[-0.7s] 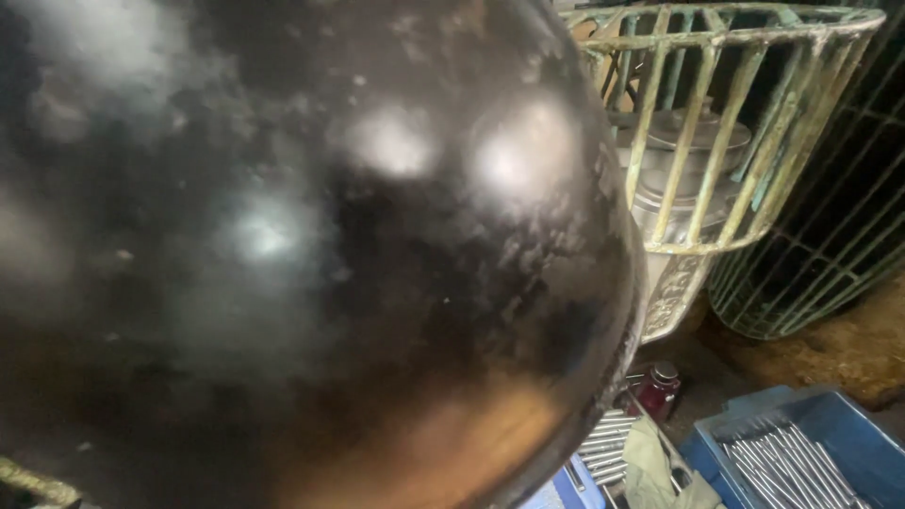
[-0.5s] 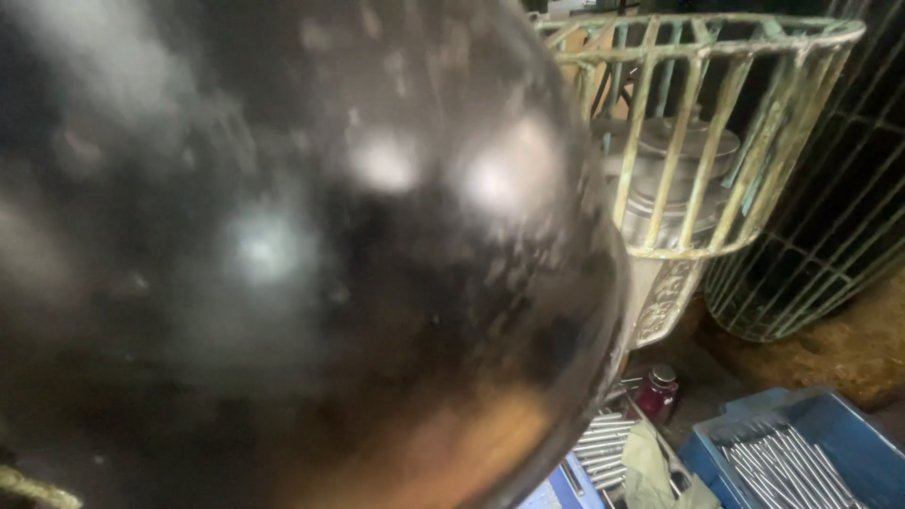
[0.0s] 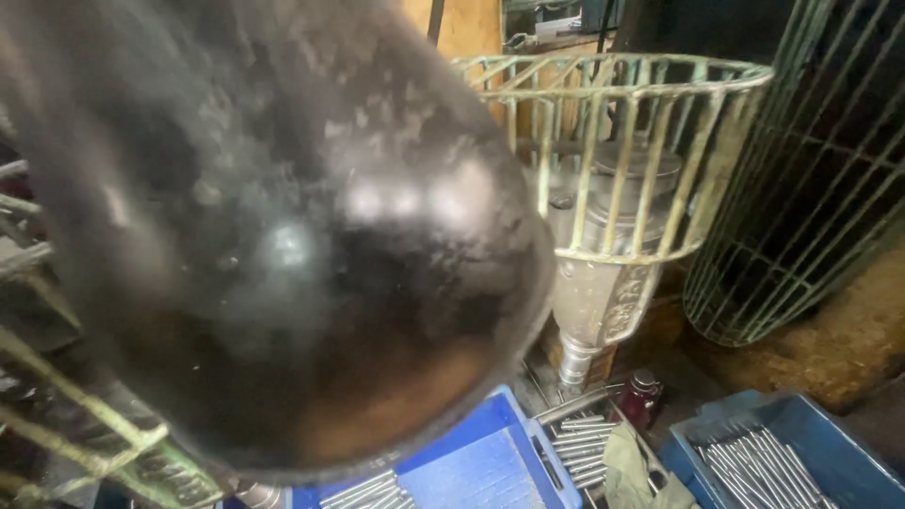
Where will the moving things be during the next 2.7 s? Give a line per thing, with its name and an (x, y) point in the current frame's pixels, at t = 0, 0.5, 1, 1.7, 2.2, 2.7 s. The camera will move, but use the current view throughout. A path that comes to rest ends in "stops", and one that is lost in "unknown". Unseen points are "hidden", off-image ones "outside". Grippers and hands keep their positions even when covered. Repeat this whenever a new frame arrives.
bundle of shiny metal rods: hidden outside (520, 448) (497, 433) stops

